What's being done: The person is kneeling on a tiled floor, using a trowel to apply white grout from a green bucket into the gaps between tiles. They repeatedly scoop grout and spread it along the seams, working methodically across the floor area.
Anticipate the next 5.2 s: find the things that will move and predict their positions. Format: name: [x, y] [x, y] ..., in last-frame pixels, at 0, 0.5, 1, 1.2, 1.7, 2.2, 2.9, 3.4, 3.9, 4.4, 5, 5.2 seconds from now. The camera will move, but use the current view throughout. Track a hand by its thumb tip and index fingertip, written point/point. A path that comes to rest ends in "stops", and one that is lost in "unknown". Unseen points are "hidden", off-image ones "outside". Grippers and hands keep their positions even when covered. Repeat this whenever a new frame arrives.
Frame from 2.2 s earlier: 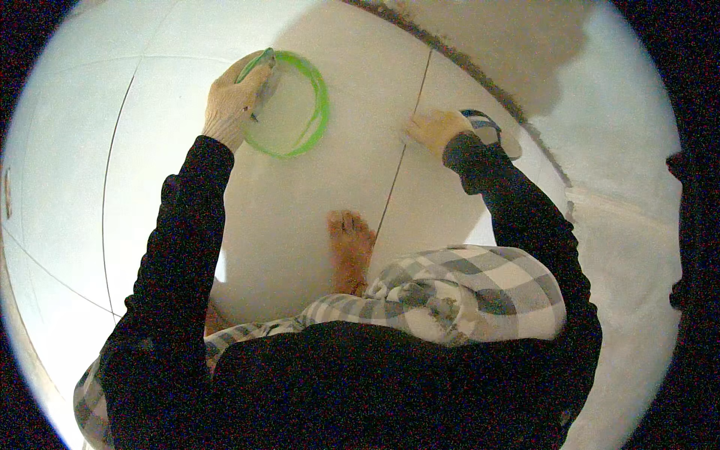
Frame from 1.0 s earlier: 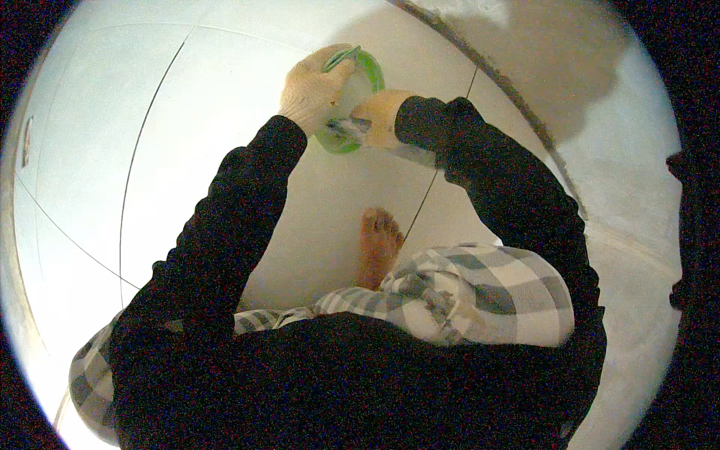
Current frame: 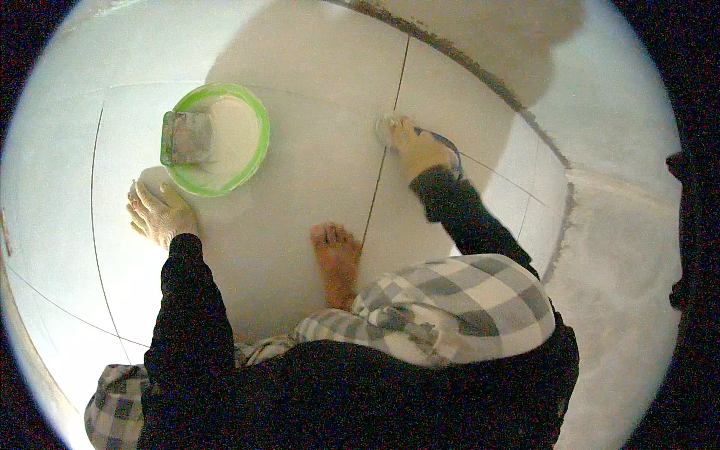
flip-flop with blue straps: [430, 148] [447, 69] [462, 162] [442, 144] [454, 112] [432, 107] [415, 147] [352, 79] outside [516, 149] [487, 136] [494, 175]
left hand: [164, 186]/[138, 183] [169, 185]/[138, 181] [170, 185]/[137, 183] [170, 185]/[137, 184] [172, 187]/[139, 187] [172, 185]/[140, 182] [193, 167]/[199, 165] [115, 206]/[132, 189] [113, 191]/[131, 171] [120, 166]/[148, 137] [126, 142]/[171, 106] [141, 135]/[184, 104]
right hand: [404, 147]/[397, 123] [390, 92]/[372, 89] [465, 172]/[458, 161] [434, 144]/[429, 122] [414, 120]/[391, 111] [386, 126]/[374, 119] [404, 137]/[393, 124] [318, 86]/[321, 81] [243, 46]/[256, 39] [467, 156]/[484, 149] [423, 150]/[435, 146] [478, 185]/[492, 180]

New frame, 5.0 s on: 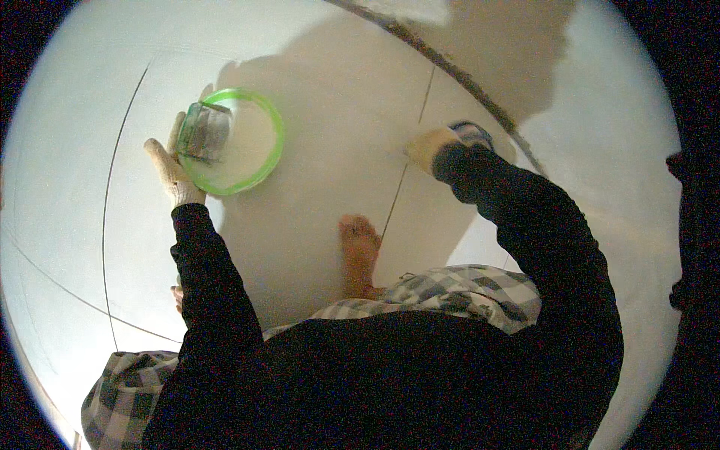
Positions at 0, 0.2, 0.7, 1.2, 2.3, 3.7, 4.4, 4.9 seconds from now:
green plastic grout bucket: [232, 142] [239, 138] [257, 127] [267, 120] [271, 122] [276, 125] [274, 124] [291, 120]
flip-flop with blue straps: [464, 138] [473, 173] [400, 158] [363, 136] [369, 177] [391, 192] [337, 198] [385, 184]
left hand: [146, 144]/[186, 117] [159, 140]/[198, 116] [232, 107]/[224, 94] [243, 96]/[239, 86] [243, 102]/[240, 90] [241, 104]/[239, 94] [244, 104]/[239, 91] [279, 94]/[271, 79]
right hand: [409, 156]/[419, 152] [459, 183]/[472, 178] [394, 146]/[381, 124] [339, 150]/[311, 132] [370, 171]/[362, 152] [380, 189]/[394, 156] [335, 224]/[331, 166] [371, 174]/[375, 135]

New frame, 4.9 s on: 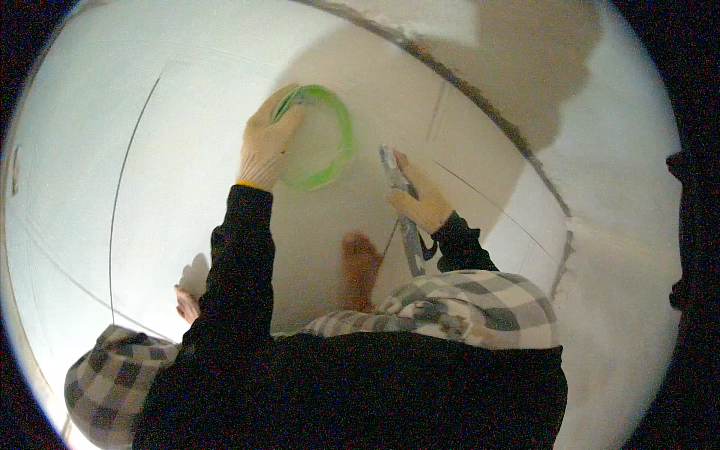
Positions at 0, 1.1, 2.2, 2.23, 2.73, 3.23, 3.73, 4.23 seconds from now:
flip-flop with blue straps: [404, 209] [388, 141] [411, 193] [422, 192] [466, 113] [457, 96] [465, 100] [451, 98]
left hand: [299, 108]/[293, 91] [312, 100]/[307, 83] [279, 106]/[282, 101] [271, 108]/[277, 105] [212, 168]/[182, 160] [212, 164]/[180, 157] [214, 172]/[184, 162] [213, 173]/[182, 165]
right hand: [390, 199]/[397, 157] [390, 148]/[368, 123] [402, 176]/[383, 164] [414, 171]/[399, 159] [457, 100]/[462, 92] [456, 101]/[455, 91] [471, 107]/[457, 86] [442, 95]/[432, 86]

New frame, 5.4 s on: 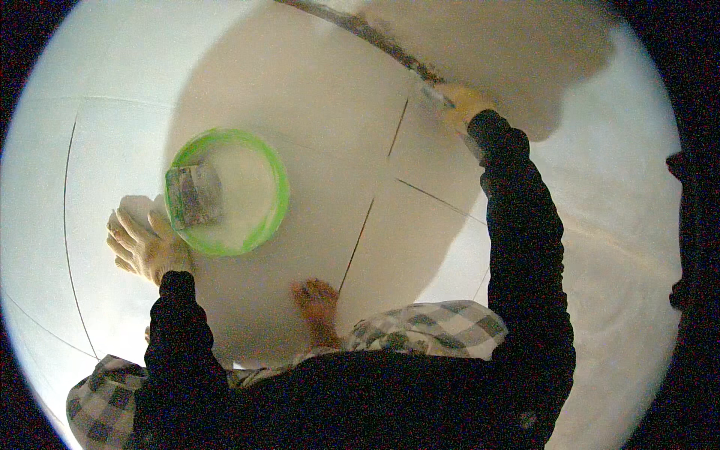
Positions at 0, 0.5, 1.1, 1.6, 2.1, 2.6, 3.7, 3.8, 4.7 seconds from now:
flip-flop with blue straps: [453, 116] [465, 128] [464, 111] [471, 114] [447, 137] [442, 117] [454, 211] [426, 227] [343, 259]
left hand: [152, 212]/[118, 209] [156, 210]/[121, 208] [158, 209]/[122, 205] [158, 207]/[124, 204] [159, 207]/[124, 203] [163, 205]/[125, 200] [172, 199]/[151, 184] [178, 194]/[162, 173] [203, 172]/[192, 130]
right hand: [442, 108]/[428, 90] [455, 126]/[442, 107] [463, 114]/[458, 99] [459, 107]/[454, 93] [441, 125]/[436, 111] [444, 119]/[428, 105] [451, 189]/[439, 167] [430, 211]/[418, 189] [337, 267]/[331, 231]

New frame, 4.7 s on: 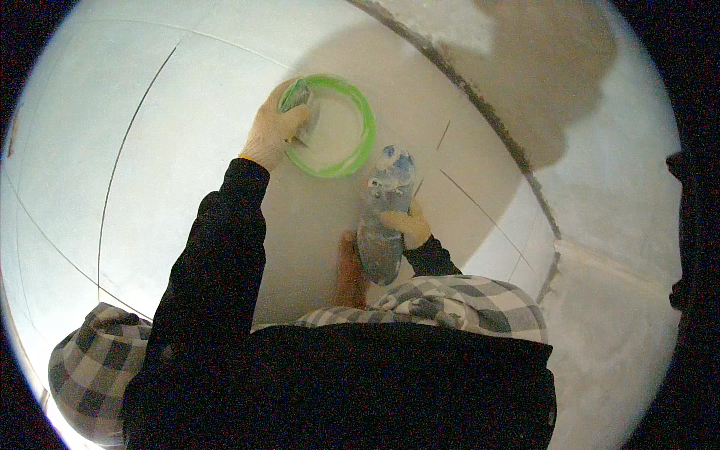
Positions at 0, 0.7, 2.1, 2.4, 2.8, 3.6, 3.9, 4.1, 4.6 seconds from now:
green plastic grout bucket: [326, 126] [339, 130] [341, 135] [334, 135] [320, 142] [326, 140] [330, 141] [322, 141] [307, 151]
flip-flop with blue straps: [386, 213] [396, 193] [430, 135] [423, 128] [349, 156] [358, 156] [372, 172] [384, 188] [452, 168]
left hand: [308, 110]/[301, 87] [330, 106]/[325, 87] [343, 102]/[347, 81] [335, 104]/[338, 85] [320, 112]/[324, 94] [329, 109]/[330, 93] [337, 113]/[337, 98] [323, 112]/[320, 93] [219, 152]/[201, 137]
right hand: [382, 215]/[379, 191] [399, 208]/[376, 173] [403, 140]/[384, 128] [384, 143]/[370, 136] [366, 163]/[357, 153] [364, 164]/[354, 150] [356, 179]/[352, 165] [368, 186]/[363, 176] [441, 150]/[455, 136]

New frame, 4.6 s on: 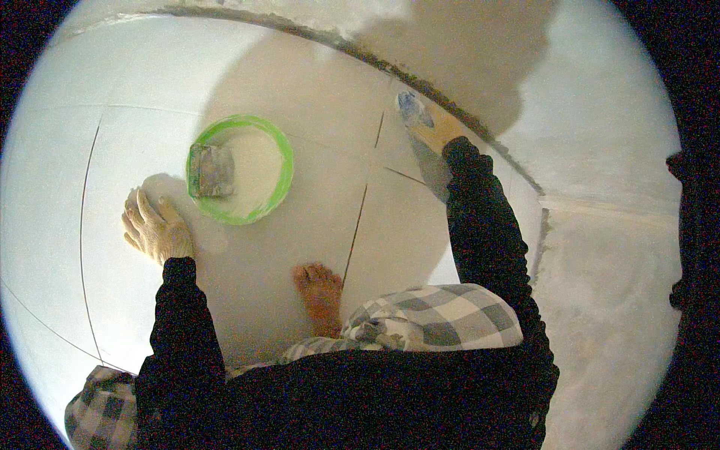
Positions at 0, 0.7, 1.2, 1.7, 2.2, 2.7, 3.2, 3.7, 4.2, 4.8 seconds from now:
flip-flop with blue straps: [426, 141] [422, 156] [416, 82] [421, 115] [411, 115] [442, 119] [411, 75] [420, 167] [421, 141] [426, 182]
right hand: [409, 123]/[422, 103] [426, 150]/[414, 137] [409, 86]/[407, 78] [425, 121]/[406, 109] [411, 120]/[397, 112] [435, 118]/[427, 105] [415, 81]/[402, 68] [412, 162]/[394, 147] [401, 149]/[386, 143] [415, 169]/[409, 158]

